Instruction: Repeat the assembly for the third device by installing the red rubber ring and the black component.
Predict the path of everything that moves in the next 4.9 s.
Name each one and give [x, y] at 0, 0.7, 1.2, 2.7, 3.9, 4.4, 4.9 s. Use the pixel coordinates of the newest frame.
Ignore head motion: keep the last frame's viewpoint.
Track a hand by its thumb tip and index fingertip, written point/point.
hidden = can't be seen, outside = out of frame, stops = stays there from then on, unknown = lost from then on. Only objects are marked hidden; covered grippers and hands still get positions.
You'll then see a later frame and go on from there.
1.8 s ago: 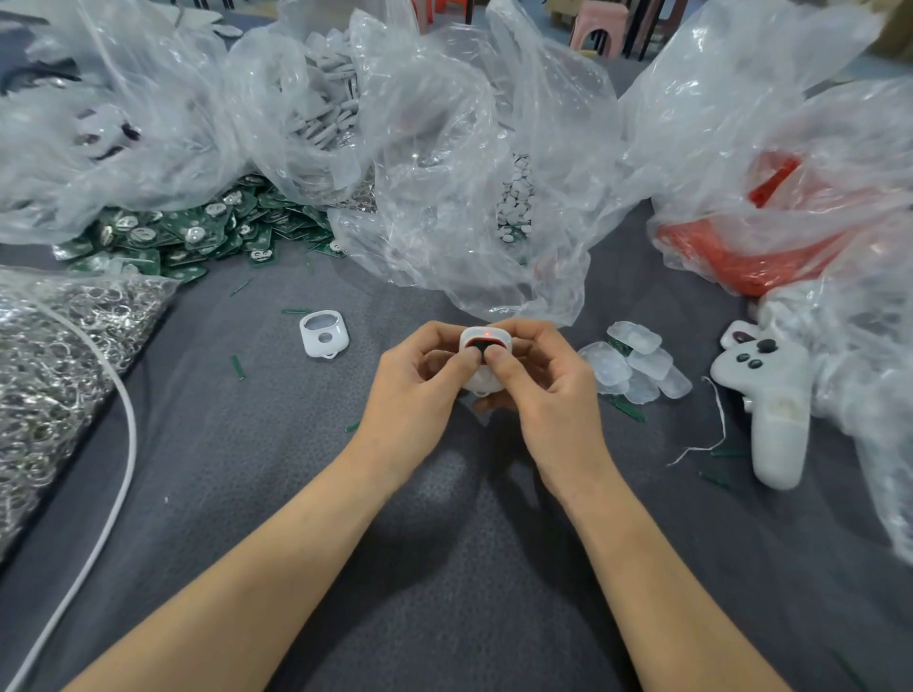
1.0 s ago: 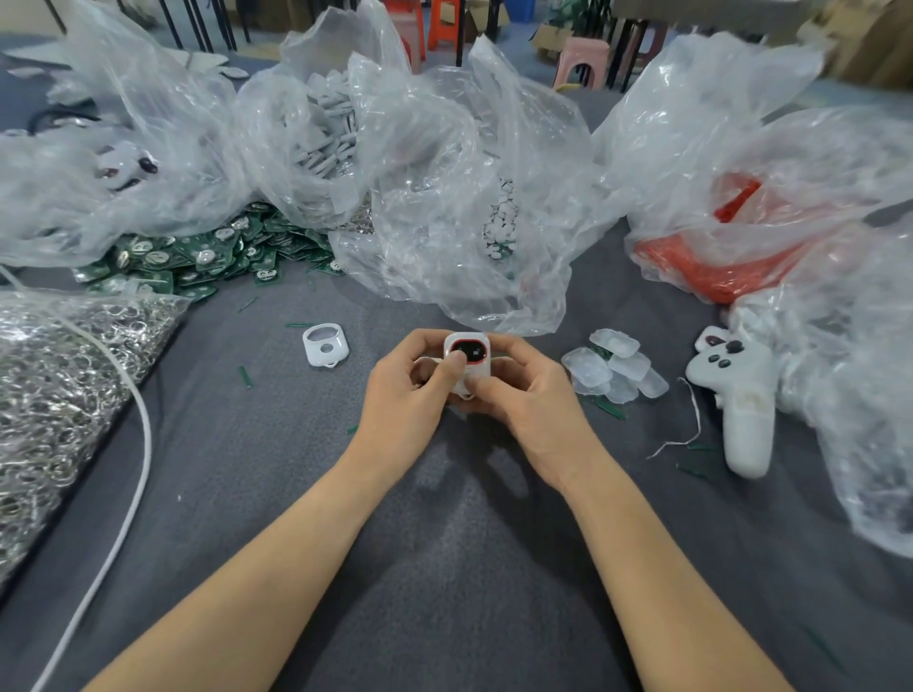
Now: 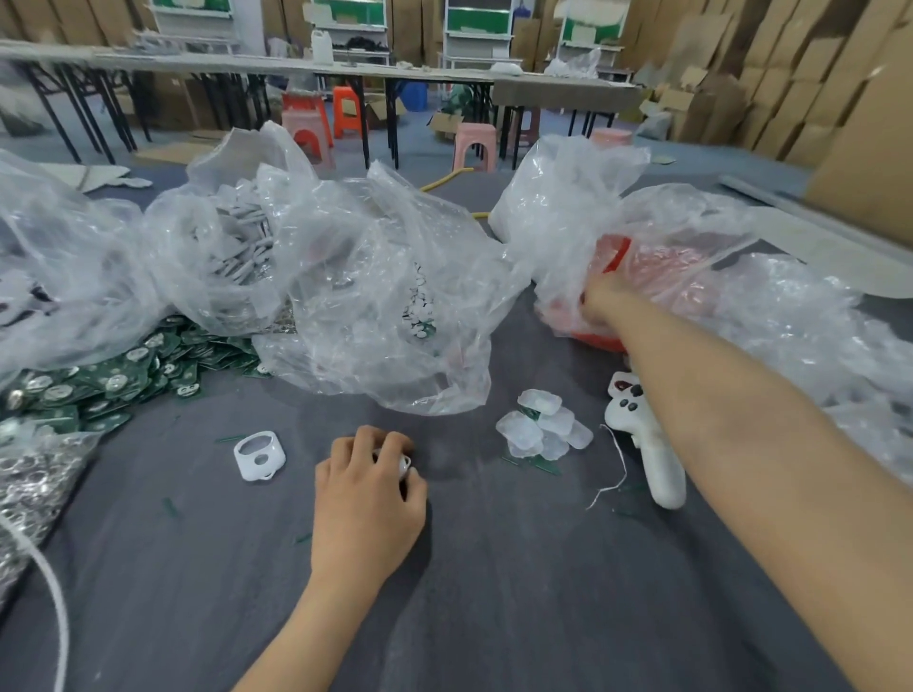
clear plastic bag of white shells: [778, 321] [778, 321] [778, 321] [738, 363] hidden hidden [733, 366]
left hand: [407, 480]/[405, 463] [406, 484]/[404, 466] [404, 483]/[404, 465] [394, 495]/[407, 465] stops
right hand: [588, 303]/[594, 293] [598, 311]/[597, 301] [619, 272]/[613, 275] [699, 365]/[691, 368] unknown

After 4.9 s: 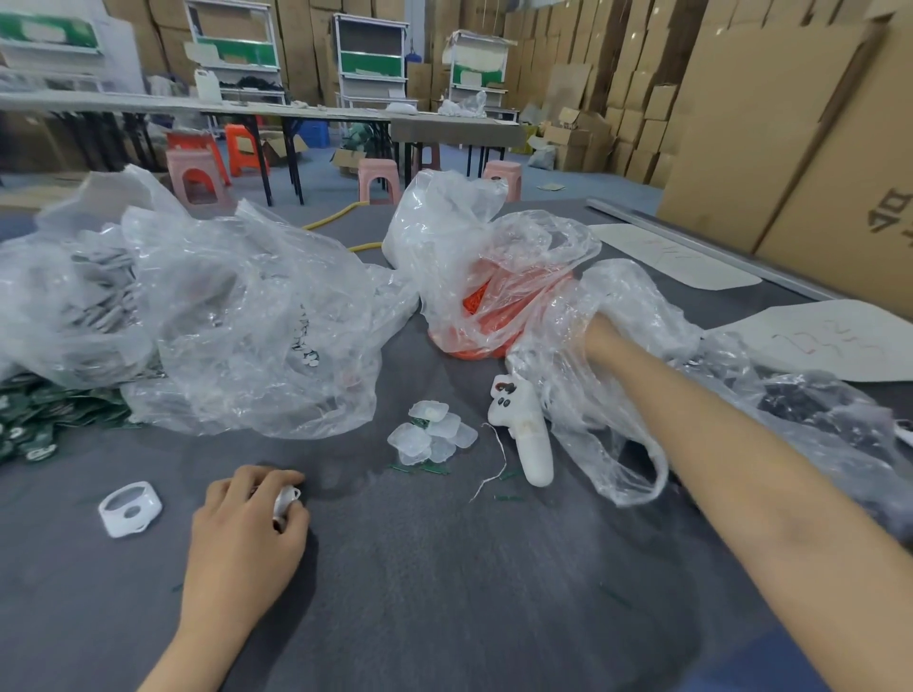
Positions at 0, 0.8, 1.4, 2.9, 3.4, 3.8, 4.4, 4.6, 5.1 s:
assembled white device with red ring and black window: [282, 504] [283, 506] [279, 508] [261, 502] stops
white device front shell: hidden hidden hidden [347, 485] [387, 549] stops
red rubber ring: hidden hidden hidden hidden hidden [360, 494] [387, 529] stops
clear plastic bag of black components: [806, 428] [769, 448] [619, 386] stops
left hand: [289, 525]/[299, 497] [285, 523]/[295, 498] [293, 524]/[308, 492] [325, 501]/[343, 453] [379, 510]/[376, 475] [345, 496]/[359, 487] [368, 542]/[373, 461] [387, 570]/[346, 456] [383, 570]/[378, 521]
right hand: [577, 333]/[575, 338] [700, 348]/[689, 357] [600, 316]/[602, 325] [419, 449]/[393, 424] [388, 478]/[355, 449] [369, 492]/[343, 474] [385, 544]/[381, 520] stops

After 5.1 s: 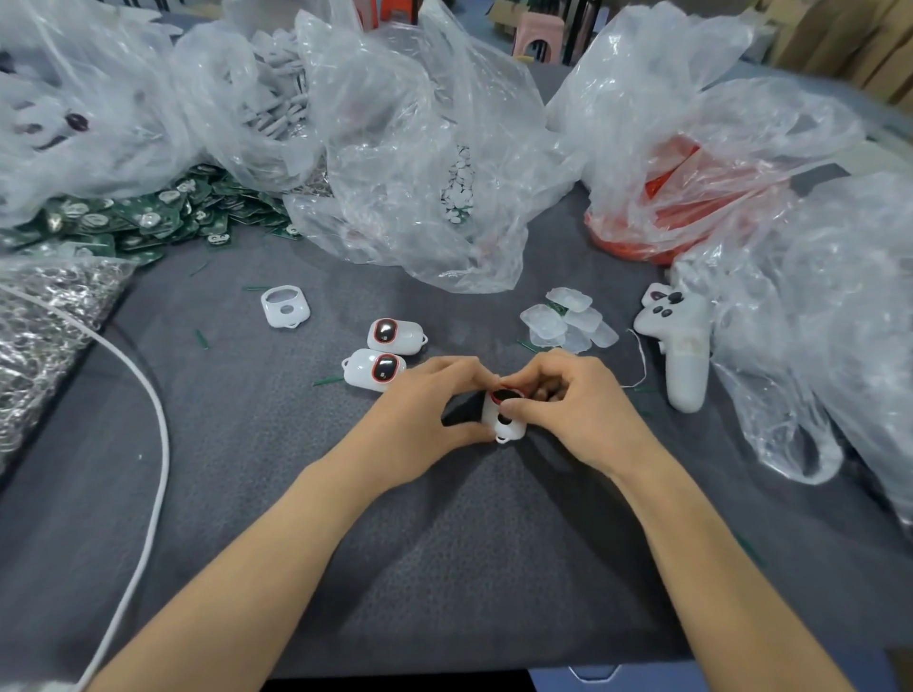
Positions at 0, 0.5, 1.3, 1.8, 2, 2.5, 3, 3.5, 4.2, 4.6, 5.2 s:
white device front shell: [504, 415] [504, 417] [506, 416] [506, 321] [500, 324] [500, 328] [507, 331] [512, 340] [506, 350] [498, 356] [498, 351]
red rubber ring: [505, 395] [504, 397] [503, 392] [507, 305] [500, 310] [499, 317] [503, 320] [508, 328] [502, 336] [496, 345] [494, 336]
left hand: [497, 433]/[502, 388] [495, 431]/[501, 388] [500, 435]/[495, 398] [495, 312]/[486, 282] [490, 314]/[498, 294] [489, 314]/[505, 290] [485, 318]/[503, 291] [499, 327]/[509, 307] [495, 329]/[502, 327] [493, 338]/[493, 340] [497, 339]/[499, 321]
right hand: [498, 409]/[499, 391] [499, 413]/[498, 391] [501, 398]/[491, 374] [505, 316]/[506, 289] [498, 321]/[505, 291] [511, 314]/[499, 295] [520, 317]/[508, 295] [519, 318]/[513, 302] [508, 326]/[504, 325] [497, 335]/[501, 333] [501, 327]/[508, 317]

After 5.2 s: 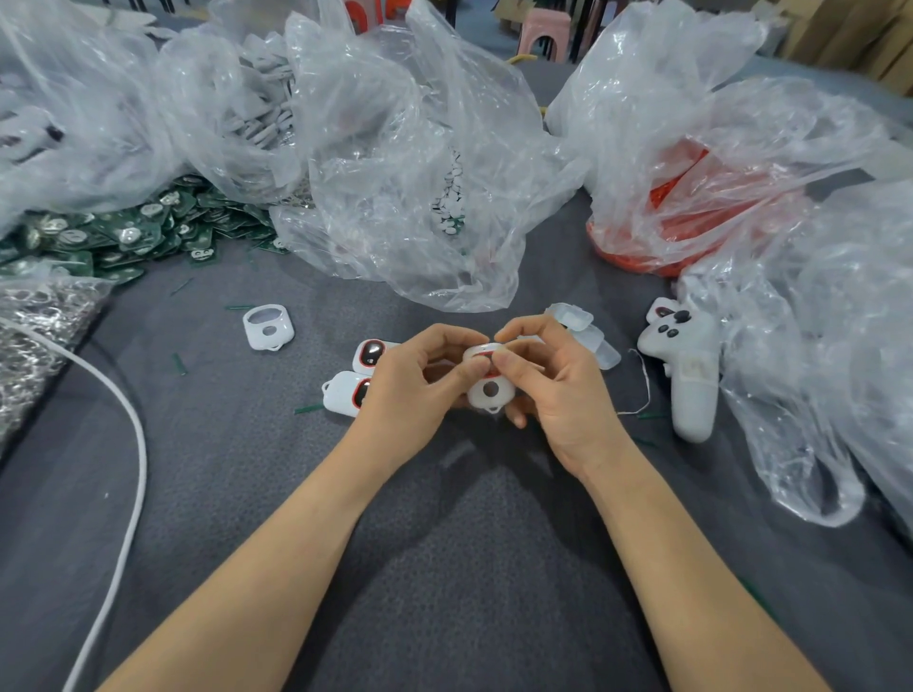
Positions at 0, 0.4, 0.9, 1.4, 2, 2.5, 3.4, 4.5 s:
white device front shell: [488, 378] [486, 376] [486, 374] [486, 377] [513, 403] [539, 418] [532, 426] [484, 383]
red rubber ring: [485, 361] [481, 361] [482, 360] hidden hidden [529, 409] [522, 413] [482, 370]
black oval window component: hidden hidden hidden hidden hidden hidden [712, 362] [548, 397]
clear plastic bag of black components: [883, 352] [883, 352] [883, 352] [883, 352] outside outside outside outside
left hand: [488, 364]/[490, 345] [490, 373]/[488, 343] [477, 368]/[485, 347] [492, 388]/[500, 372] [510, 444]/[508, 440] [499, 435]/[516, 432] [525, 453]/[508, 429] [475, 364]/[500, 355]
right hand: [493, 351]/[500, 342] [491, 352]/[494, 338] [491, 363]/[491, 342] [511, 411]/[495, 366] outside outside [707, 365]/[723, 343] [554, 403]/[549, 388]

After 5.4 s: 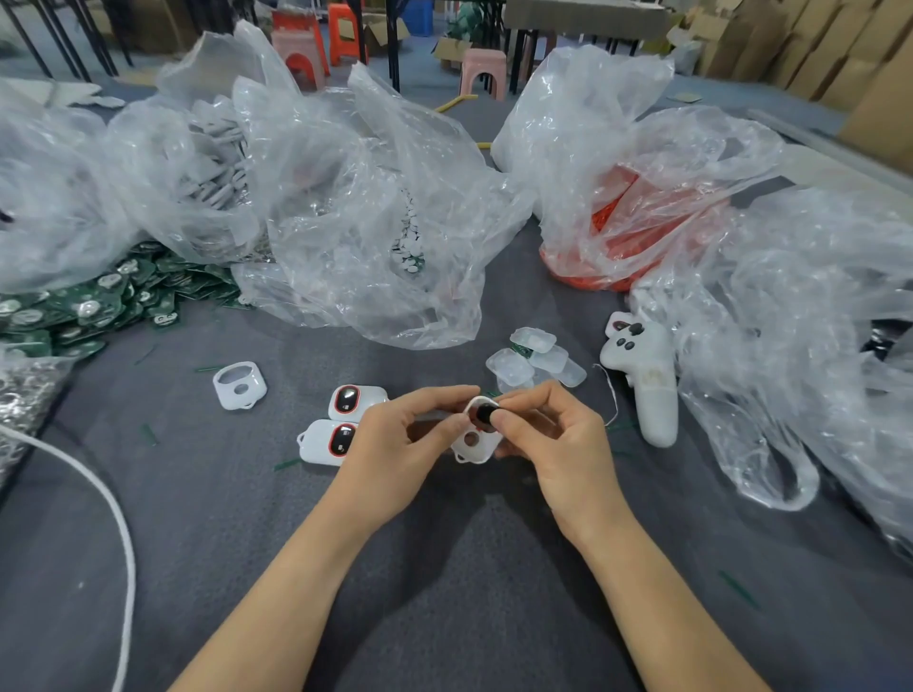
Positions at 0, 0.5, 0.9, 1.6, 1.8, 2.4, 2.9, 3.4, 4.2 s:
white device front shell: [476, 429] [489, 437] [478, 445] [460, 431] [465, 433] [460, 439] [463, 438] [457, 437] [451, 446]
black oval window component: [485, 414] [492, 423] [478, 428] [461, 419] [463, 421] [443, 434] [442, 433] [439, 432] [438, 445]
small white button piece: hidden hidden hidden hidden hidden hidden hidden [430, 255] [471, 374]
clear plastic bag of white buttons: [394, 228] [394, 228] [394, 228] [394, 228] [394, 228] [393, 213] [417, 218] [426, 228] [426, 228]
left hand: [464, 417]/[480, 390] [478, 432]/[491, 404] [467, 437]/[485, 423] [452, 414]/[460, 416] [460, 420]/[464, 419] [445, 425]/[447, 403] [443, 434]/[446, 427] [439, 427]/[448, 419] [424, 400]/[420, 356]
right hand: [488, 417]/[496, 416] [490, 423]/[501, 402] [477, 430]/[480, 419] [470, 432]/[469, 404] [478, 428]/[474, 405] [412, 269]/[386, 249] [426, 258]/[418, 268] [427, 255]/[427, 254] [467, 385]/[467, 377]

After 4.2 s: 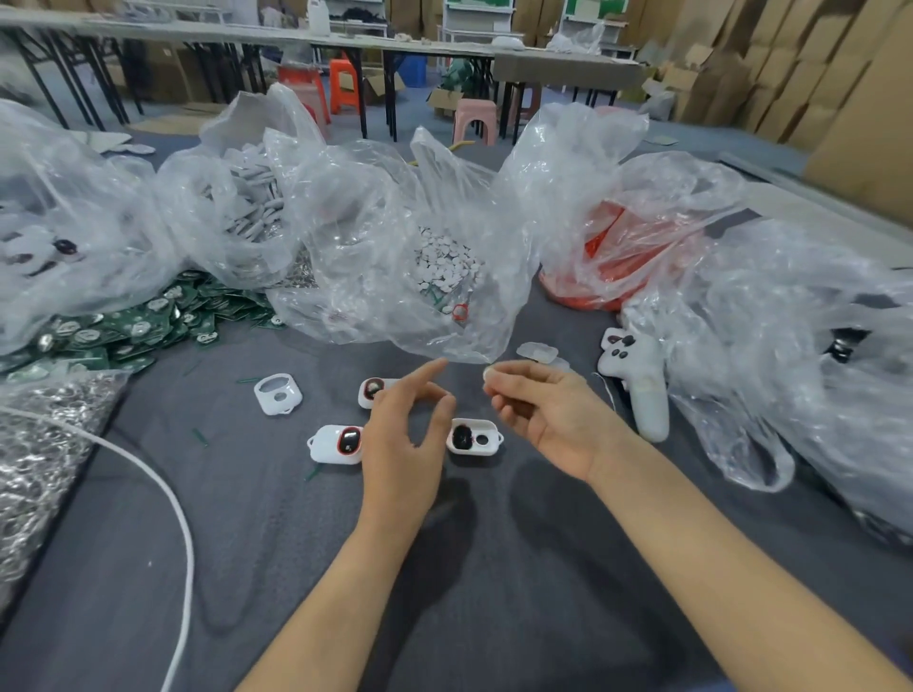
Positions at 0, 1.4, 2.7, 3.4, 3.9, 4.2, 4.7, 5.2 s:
small white button piece: [489, 374] [493, 435] [490, 424] [495, 434] [501, 436] [499, 434] hidden hidden
translucent plastic cover insert: hidden hidden hidden hidden hidden [531, 349] [475, 416] [486, 425]
left hand: [448, 398]/[446, 359] [483, 451]/[471, 449] [475, 434]/[461, 408] [486, 457]/[475, 406] [485, 453]/[478, 412] [480, 447]/[468, 396] [460, 423]/[474, 394] [459, 419]/[472, 418]
right hand: [486, 383]/[486, 376] [494, 435]/[496, 434] [487, 426]/[491, 410] [495, 432]/[485, 405] [505, 390]/[500, 374] [546, 349]/[543, 346] [486, 422]/[489, 419] [504, 430]/[503, 419]

